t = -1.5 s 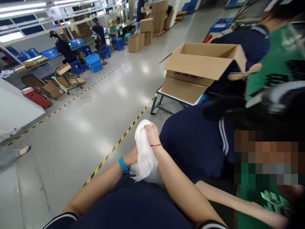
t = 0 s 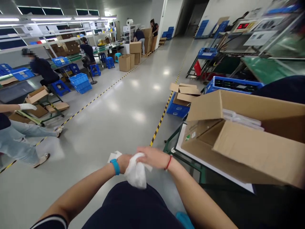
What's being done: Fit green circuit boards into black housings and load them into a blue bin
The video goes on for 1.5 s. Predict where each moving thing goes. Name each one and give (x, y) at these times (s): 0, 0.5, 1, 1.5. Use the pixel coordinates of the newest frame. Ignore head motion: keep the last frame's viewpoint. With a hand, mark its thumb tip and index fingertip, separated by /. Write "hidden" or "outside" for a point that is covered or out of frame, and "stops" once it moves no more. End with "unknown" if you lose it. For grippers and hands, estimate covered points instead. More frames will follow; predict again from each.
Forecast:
white wrapping sheet: (135, 170) (136, 114) (146, 96) (164, 80)
left hand: (134, 166)/(137, 163) (138, 114)/(135, 111) (148, 94)/(151, 92) (162, 84)/(161, 81)
right hand: (138, 157)/(137, 156) (138, 116)/(137, 117) (149, 92)/(147, 92) (165, 82)/(167, 80)

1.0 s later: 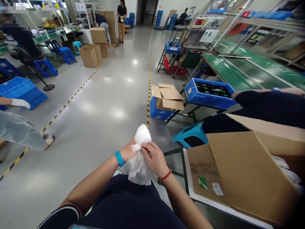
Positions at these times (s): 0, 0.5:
white wrapping sheet: (141, 153) (156, 104)
left hand: (143, 147)/(145, 139) (153, 111)/(151, 105)
right hand: (145, 148)/(141, 145) (158, 109)/(159, 104)

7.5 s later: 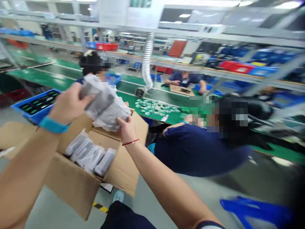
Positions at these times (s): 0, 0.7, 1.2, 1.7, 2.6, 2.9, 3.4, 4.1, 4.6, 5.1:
white wrapping bundle for black housings: (105, 104) hidden outside outside outside outside outside outside outside outside

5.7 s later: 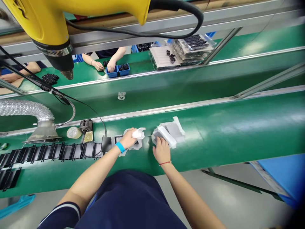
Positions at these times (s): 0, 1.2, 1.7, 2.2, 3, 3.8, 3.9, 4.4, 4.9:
white wrapping bundle for black housings: (143, 136) (134, 132) (143, 134) (150, 119) (135, 131) (136, 128) (132, 128) (133, 141) (133, 139)
left hand: (138, 137)/(140, 137) (133, 130)/(135, 132) (146, 139)/(143, 128) (155, 112)/(152, 107) (123, 129)/(115, 124) (128, 141)/(130, 135) (123, 135)/(125, 130) (126, 143)/(130, 135) (138, 147)/(137, 133)
right hand: (155, 145)/(155, 138) (183, 127)/(182, 128) (142, 132)/(137, 130) (137, 139)/(136, 125) (139, 122)/(140, 121) (150, 120)/(150, 119) (146, 127)/(145, 125) (134, 141)/(130, 137) (135, 135)/(133, 127)

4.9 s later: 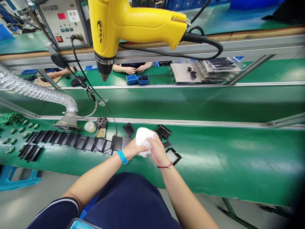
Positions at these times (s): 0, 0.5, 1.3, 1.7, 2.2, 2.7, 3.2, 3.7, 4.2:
white wrapping bundle for black housings: (145, 141) (143, 155) (143, 148) (144, 149) (145, 142) (136, 137) (138, 139) (141, 134) (147, 133)
left hand: (150, 148)/(149, 137) (141, 163)/(147, 157) (141, 152)/(143, 140) (141, 152)/(141, 138) (138, 149)/(139, 134) (134, 140)/(135, 135) (131, 137)/(136, 133) (143, 137)/(143, 131) (142, 136)/(145, 129)
right hand: (148, 138)/(147, 130) (147, 143)/(143, 146) (156, 140)/(154, 140) (153, 141)/(149, 144) (170, 138)/(171, 140) (153, 148)/(147, 141) (164, 162)/(154, 158) (143, 141)/(142, 148) (149, 143)/(148, 145)

